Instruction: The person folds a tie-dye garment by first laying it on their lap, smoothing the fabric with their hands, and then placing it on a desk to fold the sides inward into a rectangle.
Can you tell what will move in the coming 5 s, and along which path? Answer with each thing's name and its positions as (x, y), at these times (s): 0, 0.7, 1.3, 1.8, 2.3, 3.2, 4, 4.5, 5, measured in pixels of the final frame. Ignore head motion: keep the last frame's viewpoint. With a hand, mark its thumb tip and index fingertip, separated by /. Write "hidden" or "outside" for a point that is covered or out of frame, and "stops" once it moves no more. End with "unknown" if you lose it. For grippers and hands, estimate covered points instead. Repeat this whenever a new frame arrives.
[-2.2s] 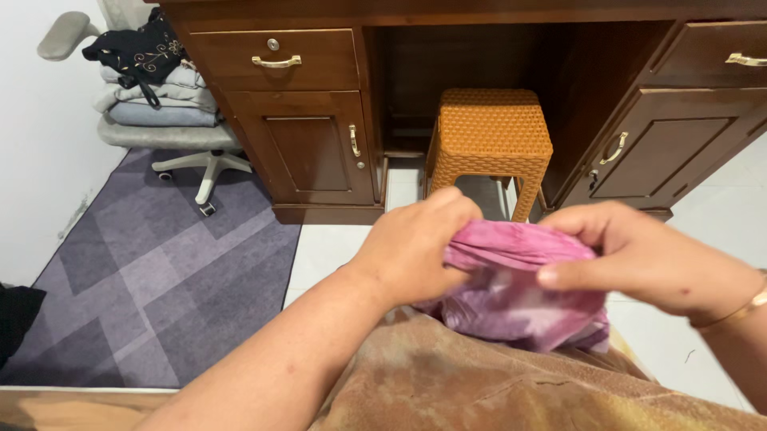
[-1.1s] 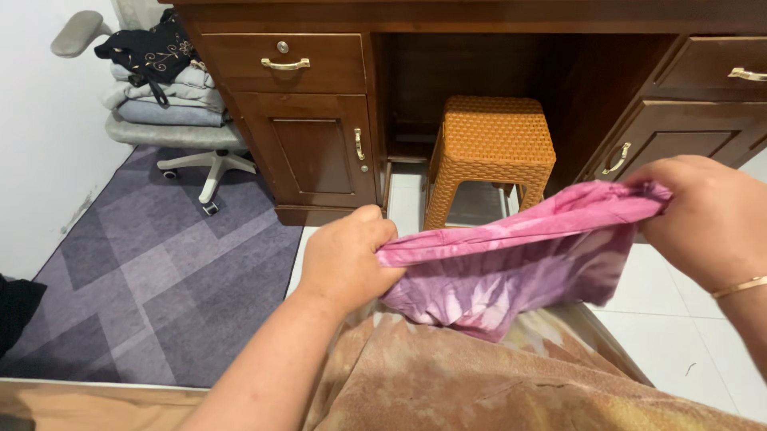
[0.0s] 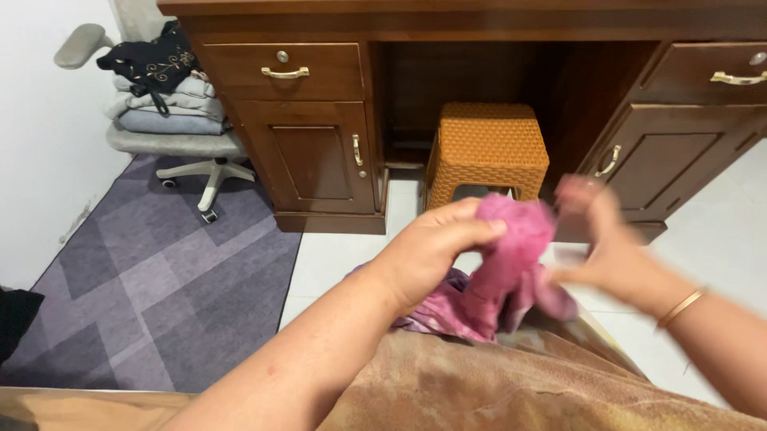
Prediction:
pink and purple tie-dye garment: (497, 278) (471, 313) (450, 300) (475, 311) (481, 242) (555, 231) (573, 246) (571, 244) (559, 278)
left hand: (498, 223)/(515, 226) (399, 252)/(414, 313) (396, 205)/(418, 220) (429, 343)/(408, 322) (374, 156)/(395, 144) (489, 297)/(479, 236) (466, 220)/(476, 209) (479, 287)/(470, 277) (544, 246)/(532, 208)
right hand: (540, 271)/(560, 183) (628, 355)/(616, 353) (584, 280)/(585, 284) (561, 298)/(548, 305) (646, 239)/(636, 184) (620, 146)/(573, 177) (622, 169)/(699, 98) (609, 182)/(588, 162) (554, 216)/(548, 217)

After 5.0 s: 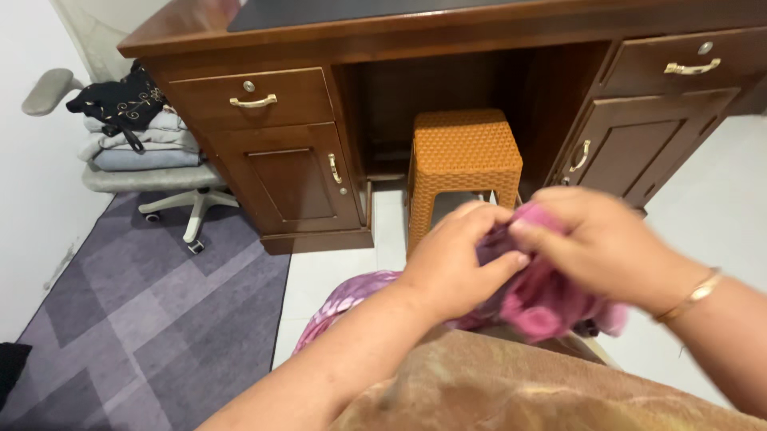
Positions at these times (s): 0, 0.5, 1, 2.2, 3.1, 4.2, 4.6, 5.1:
pink and purple tie-dye garment: (533, 293) (537, 261) (521, 186) (482, 256) (530, 230) (473, 317) (460, 286) (464, 282)
left hand: (517, 262)/(504, 223) (490, 285)/(491, 263) (304, 150)/(307, 122) (405, 188)/(406, 177) (366, 242)/(374, 231) (475, 270)/(462, 257) (376, 231)/(378, 214) (359, 208)/(375, 210)
right hand: (525, 231)/(520, 231) (545, 212)/(520, 207) (697, 74)/(665, 50) (541, 216)/(535, 200) (691, 106)/(655, 118) (487, 278)/(473, 258) (520, 232)/(515, 234) (555, 210)/(536, 185)

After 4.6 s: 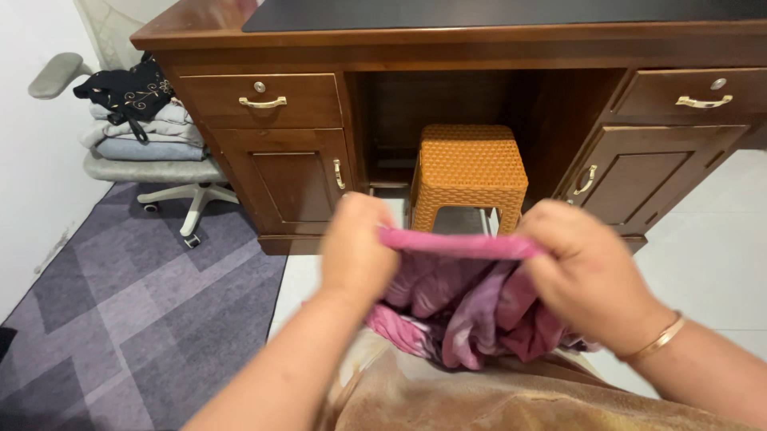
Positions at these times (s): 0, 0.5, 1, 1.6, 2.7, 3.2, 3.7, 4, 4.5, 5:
pink and purple tie-dye garment: (467, 299) (471, 295) (478, 306) (473, 270) (423, 337) (433, 336) (426, 299) (424, 295) (427, 301) (457, 311)
left hand: (384, 241)/(387, 224) (370, 218)/(385, 221) (423, 276)/(439, 242) (330, 214)/(334, 204) (337, 401)/(318, 416) (398, 373)/(373, 372) (336, 224)/(347, 214) (339, 229)/(351, 198) (328, 235)/(333, 211) (248, 167)/(252, 164)
right hand: (529, 249)/(524, 250) (563, 228)/(544, 203) (511, 237)/(490, 232) (573, 223)/(555, 223) (519, 367)/(499, 376) (522, 377)/(496, 379) (535, 297)/(509, 286) (534, 299)/(507, 287) (535, 310)/(511, 293) (651, 216)/(641, 205)

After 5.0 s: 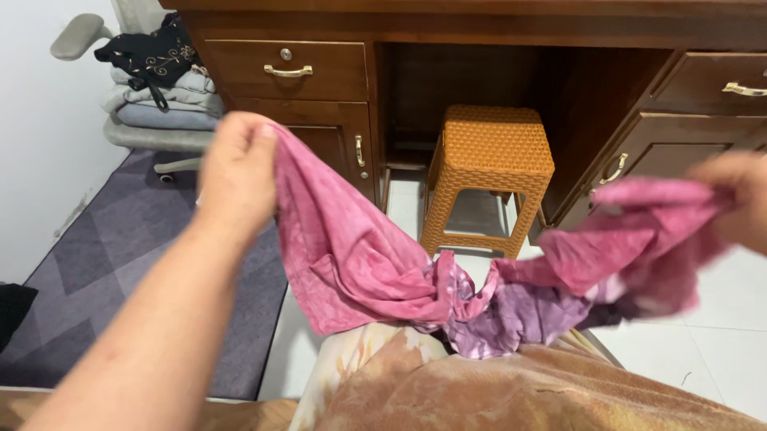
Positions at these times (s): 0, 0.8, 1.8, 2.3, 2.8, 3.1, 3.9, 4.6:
pink and purple tie-dye garment: (473, 293) (496, 250) (476, 288) (426, 304) (471, 302) (470, 310) (512, 214) (545, 188)
left hand: (271, 132)/(275, 129) (483, 207)/(501, 197) (327, 174)/(343, 169) (357, 173)/(361, 152) (480, 233)/(476, 214) (477, 248)/(453, 182) (454, 332)/(461, 297) (432, 181)/(440, 182)
right hand: (681, 210)/(670, 199) (629, 184)/(614, 177) (663, 191)/(641, 188) (529, 256)/(518, 261) (516, 236)/(495, 216) (511, 261)/(469, 223) (615, 67)/(599, 62) (757, 71)/(720, 55)

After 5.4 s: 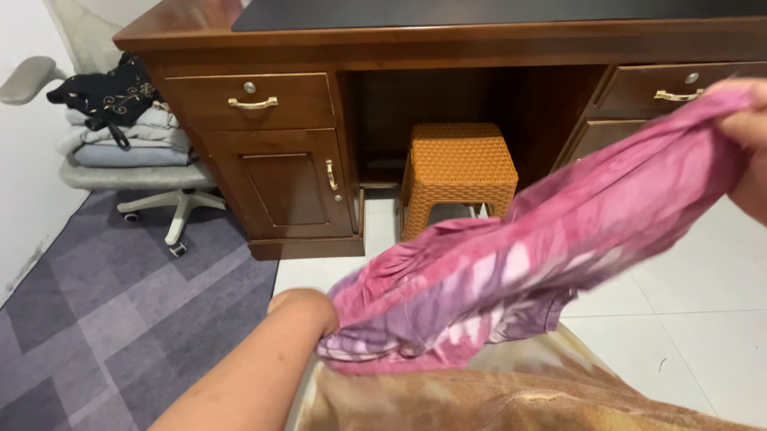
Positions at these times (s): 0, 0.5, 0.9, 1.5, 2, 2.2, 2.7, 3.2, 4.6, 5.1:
pink and purple tie-dye garment: (515, 263) (476, 214) (441, 248) (425, 274) (395, 261) (390, 245) (405, 234) (472, 214) (483, 262) (466, 233)
left hand: (345, 317)/(326, 304) (260, 163)/(267, 161) (219, 198)/(220, 211) (212, 269)/(196, 250) (162, 173)/(171, 162) (134, 187)/(140, 169) (152, 149)/(172, 138) (199, 191)/(201, 182) (282, 267)/(275, 267) (223, 214)/(226, 212)
right hand: (717, 129)/(689, 124) (727, 134)/(708, 132) (675, 157)/(661, 147) (599, 175)/(584, 164) (615, 155)/(609, 152) (633, 146)/(629, 145) (642, 121)/(633, 127) (714, 63)/(698, 69) (681, 170)/(672, 168) (701, 166)/(693, 160)

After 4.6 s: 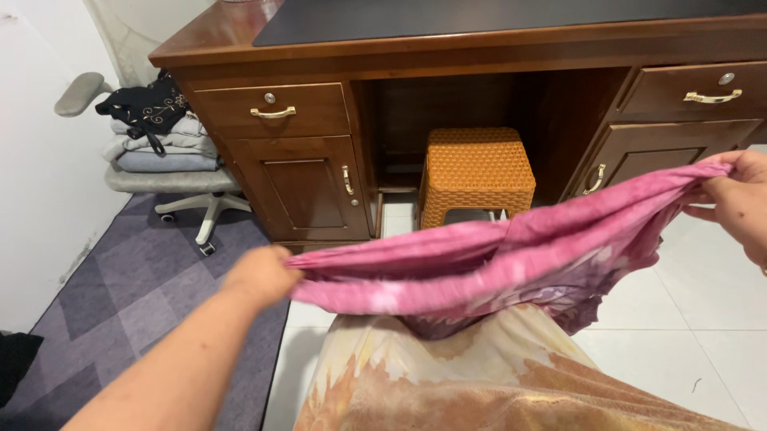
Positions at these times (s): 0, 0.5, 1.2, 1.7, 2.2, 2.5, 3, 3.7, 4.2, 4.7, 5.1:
pink and purple tie-dye garment: (491, 269) (473, 240) (457, 265) (472, 295) (453, 348) (473, 327) (511, 316) (547, 322) (520, 296) (510, 321) (490, 326)
left hand: (295, 274)/(289, 274) (239, 225)/(242, 223) (221, 234)/(231, 230) (201, 318)/(204, 321) (309, 354)/(303, 356) (494, 374)/(489, 357) (521, 350)/(500, 362) (583, 266)/(585, 270) (481, 359)/(490, 327) (454, 354)/(431, 372) (439, 378)/(440, 376)
right hand: (702, 172)/(692, 171) (726, 167)/(717, 161) (710, 176)/(700, 167) (709, 255)/(708, 260) (625, 388)/(622, 387) (610, 406)/(610, 384) (611, 297)/(609, 307) (631, 318)/(611, 289) (704, 248)/(671, 237) (725, 247)/(686, 246) (601, 321)/(598, 311)

